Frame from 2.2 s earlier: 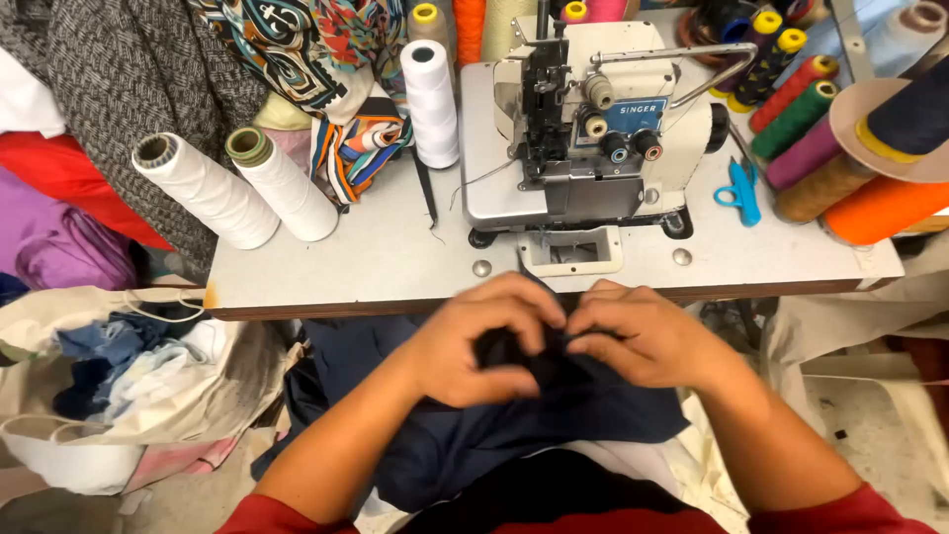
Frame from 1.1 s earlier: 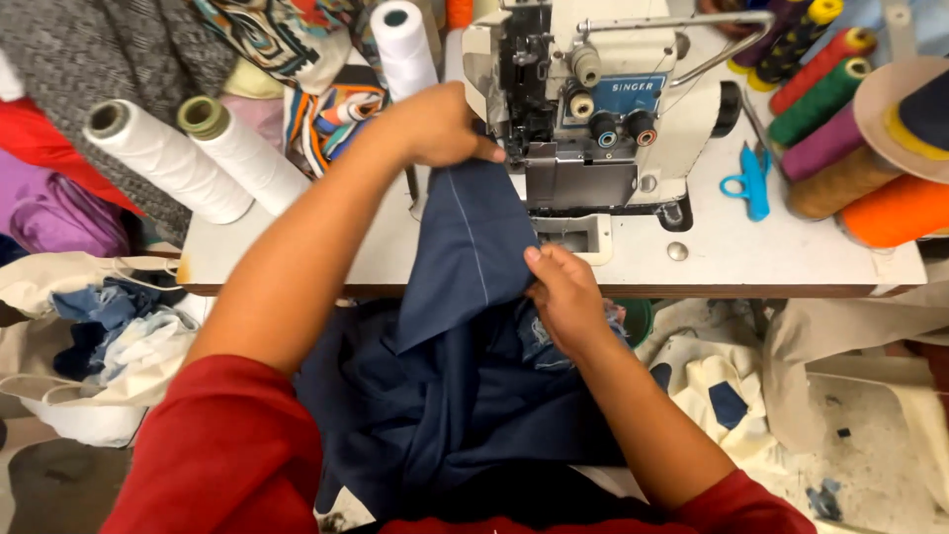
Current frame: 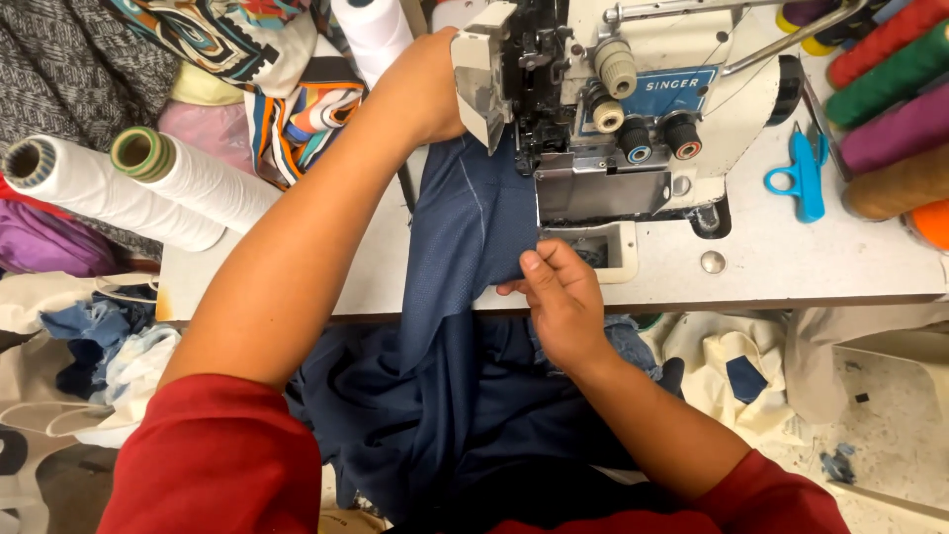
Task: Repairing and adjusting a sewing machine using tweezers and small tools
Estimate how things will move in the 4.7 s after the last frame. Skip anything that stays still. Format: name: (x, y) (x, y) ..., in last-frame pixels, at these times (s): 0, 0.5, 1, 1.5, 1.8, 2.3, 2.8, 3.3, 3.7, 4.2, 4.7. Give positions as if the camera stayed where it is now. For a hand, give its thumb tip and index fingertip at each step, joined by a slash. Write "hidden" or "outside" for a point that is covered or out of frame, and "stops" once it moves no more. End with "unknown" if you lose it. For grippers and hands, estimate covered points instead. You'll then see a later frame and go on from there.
navy blue trousers: (452, 334) (467, 363) (470, 356) (456, 336) (453, 323) (482, 336) (465, 353) (459, 352) (448, 329) (448, 314) (448, 312)
left hand: (475, 97)/(466, 84) (465, 136)/(465, 99) (490, 182)/(499, 142) (483, 171)/(485, 128) (497, 137)/(506, 95) (472, 262)/(451, 186) (389, 275)/(419, 188) (508, 188)/(510, 147) (504, 160)/(486, 154) (502, 138)/(478, 62) (512, 120)/(492, 48)
right hand: (528, 256)/(519, 269) (513, 274)/(506, 287) (529, 290)/(512, 312) (526, 278)/(504, 292) (521, 257)/(501, 262) (520, 284)/(503, 258) (494, 321)/(483, 318) (525, 319)/(513, 345) (524, 296)/(523, 311) (521, 277)/(508, 270) (527, 272)/(506, 235)

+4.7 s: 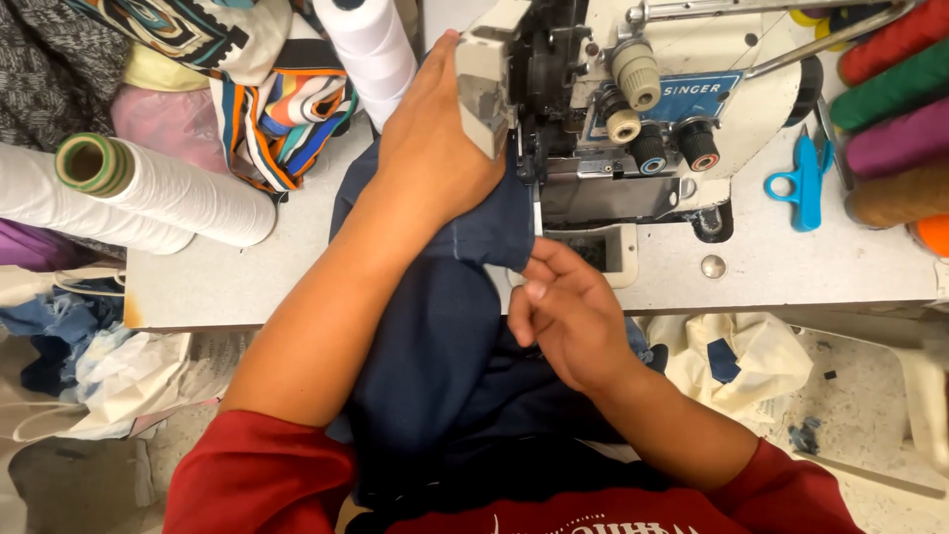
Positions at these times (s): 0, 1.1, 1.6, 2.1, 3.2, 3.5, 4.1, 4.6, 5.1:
navy blue trousers: (445, 326) (435, 386) (447, 361) (446, 332) (481, 364) (451, 352) (448, 332) (466, 330) (454, 366)
left hand: (514, 117)/(493, 35) (466, 216)/(483, 183) (492, 196)/(491, 160) (475, 151)/(470, 76) (471, 206)/(495, 174) (505, 204)/(515, 156) (507, 156)/(491, 142) (429, 258)/(430, 165) (495, 214)/(506, 172)
right hand: (530, 287)/(507, 244) (524, 327)/(510, 349) (519, 326)/(503, 357) (511, 290)/(515, 320) (498, 324)/(498, 329) (511, 324)/(489, 298) (537, 291)/(504, 250) (523, 360)/(520, 362) (528, 376)/(506, 341)

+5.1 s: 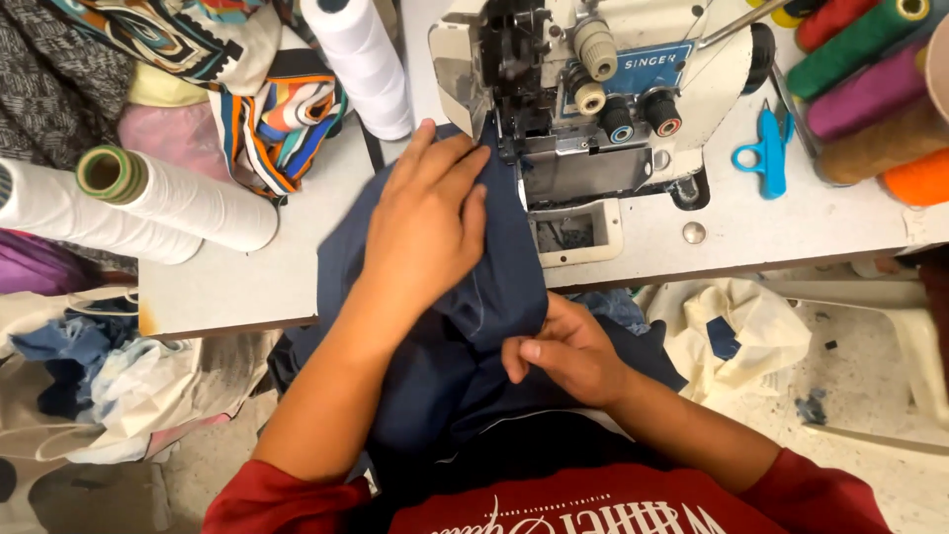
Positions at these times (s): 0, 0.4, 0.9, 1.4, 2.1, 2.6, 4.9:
navy blue trousers: (452, 341) (452, 333) (440, 301) (446, 322) (439, 362) (436, 360) hidden
left hand: (479, 194)/(486, 154) (482, 181)/(480, 141) (462, 138)/(463, 79) (379, 250)/(381, 193) (477, 242)/(503, 207) (476, 254)/(498, 205) unknown
right hand: (524, 348)/(501, 317) (513, 342)/(489, 302) (505, 296)/(485, 254) (512, 332)/(481, 286) (526, 298)/(510, 295) (617, 253)/(644, 221) (722, 176)/(745, 156)

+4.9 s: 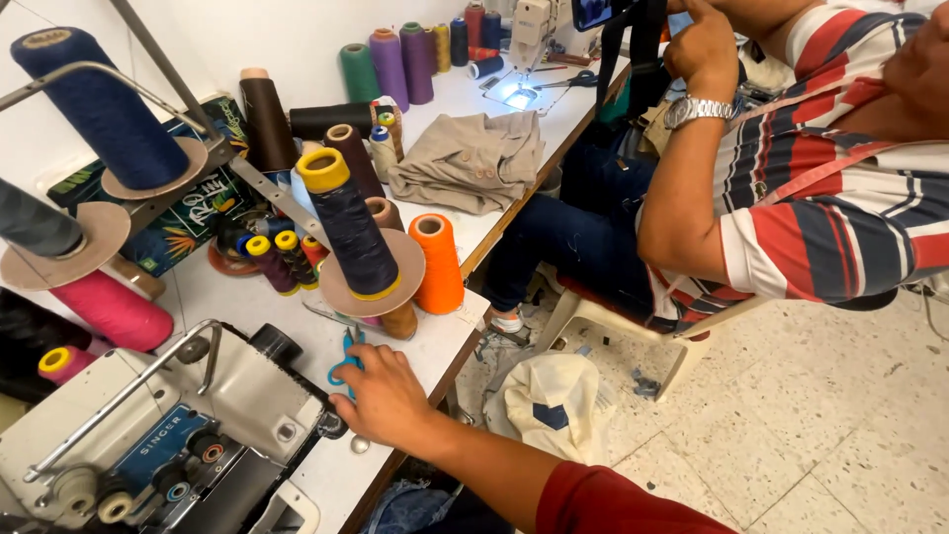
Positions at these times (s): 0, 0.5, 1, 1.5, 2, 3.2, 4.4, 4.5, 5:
blue thread snips: (348, 363) (348, 363) (349, 362) (357, 402) outside (377, 356) stops
right hand: (335, 399)/(338, 376) (338, 397)/(340, 374) (338, 392)/(348, 383) (358, 430)/(340, 389) outside outside/(234, 525) outside outside outside

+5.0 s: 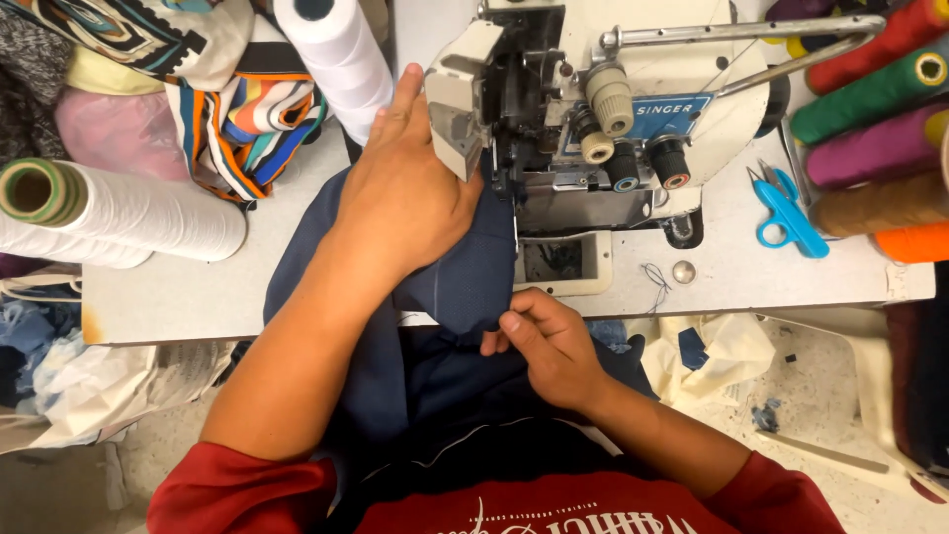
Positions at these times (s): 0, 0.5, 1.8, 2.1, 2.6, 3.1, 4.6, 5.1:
navy blue trousers: (423, 334) (417, 325) (374, 369) (389, 402) (402, 402) (405, 404) (354, 435) (353, 430)
blue thread snips: (784, 215) (784, 215) (784, 215) (780, 201) (630, 276) (516, 230) (765, 168) (774, 174)
left hand: (481, 170)/(463, 88) (477, 139)/(460, 46) (432, 141)/(432, 139) (406, 237)/(420, 214) (457, 225)/(431, 261) (463, 229)/(436, 267) (241, 411)/(268, 400) (194, 425)/(199, 423)
right hand: (505, 315)/(498, 332) (514, 298)/(499, 288) (503, 365)/(483, 310) (751, 246)/(763, 220) (608, 292)/(630, 226) (503, 235)/(495, 210) (765, 197)/(780, 198) (778, 219)/(790, 196)

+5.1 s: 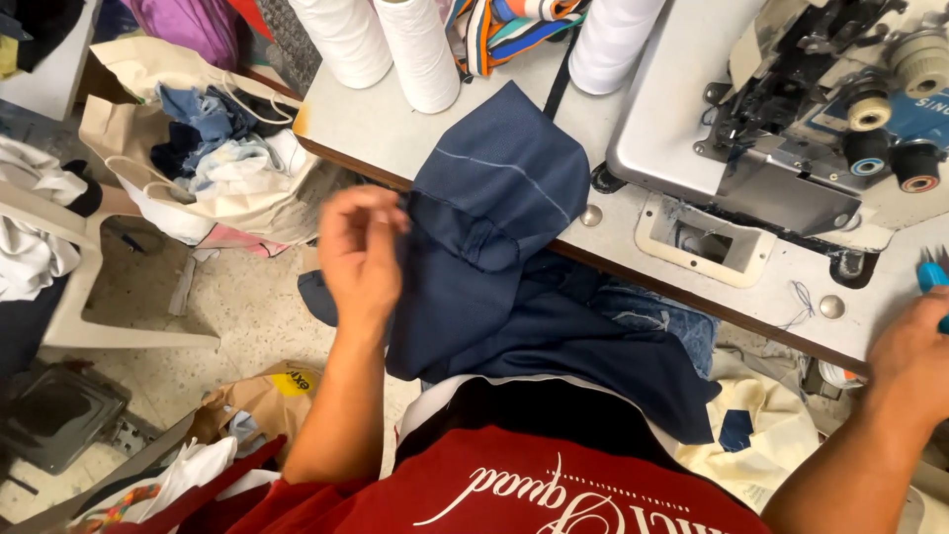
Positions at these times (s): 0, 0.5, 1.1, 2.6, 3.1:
navy blue trousers: (489, 282) (480, 288) (478, 290) (448, 295) (410, 295)
blue thread snips: (933, 277) hidden hidden hidden (948, 298)
left hand: (387, 206)/(391, 207) (445, 188)/(449, 178) (395, 257)/(402, 263) (314, 260)/(309, 251) (438, 296)/(431, 277)

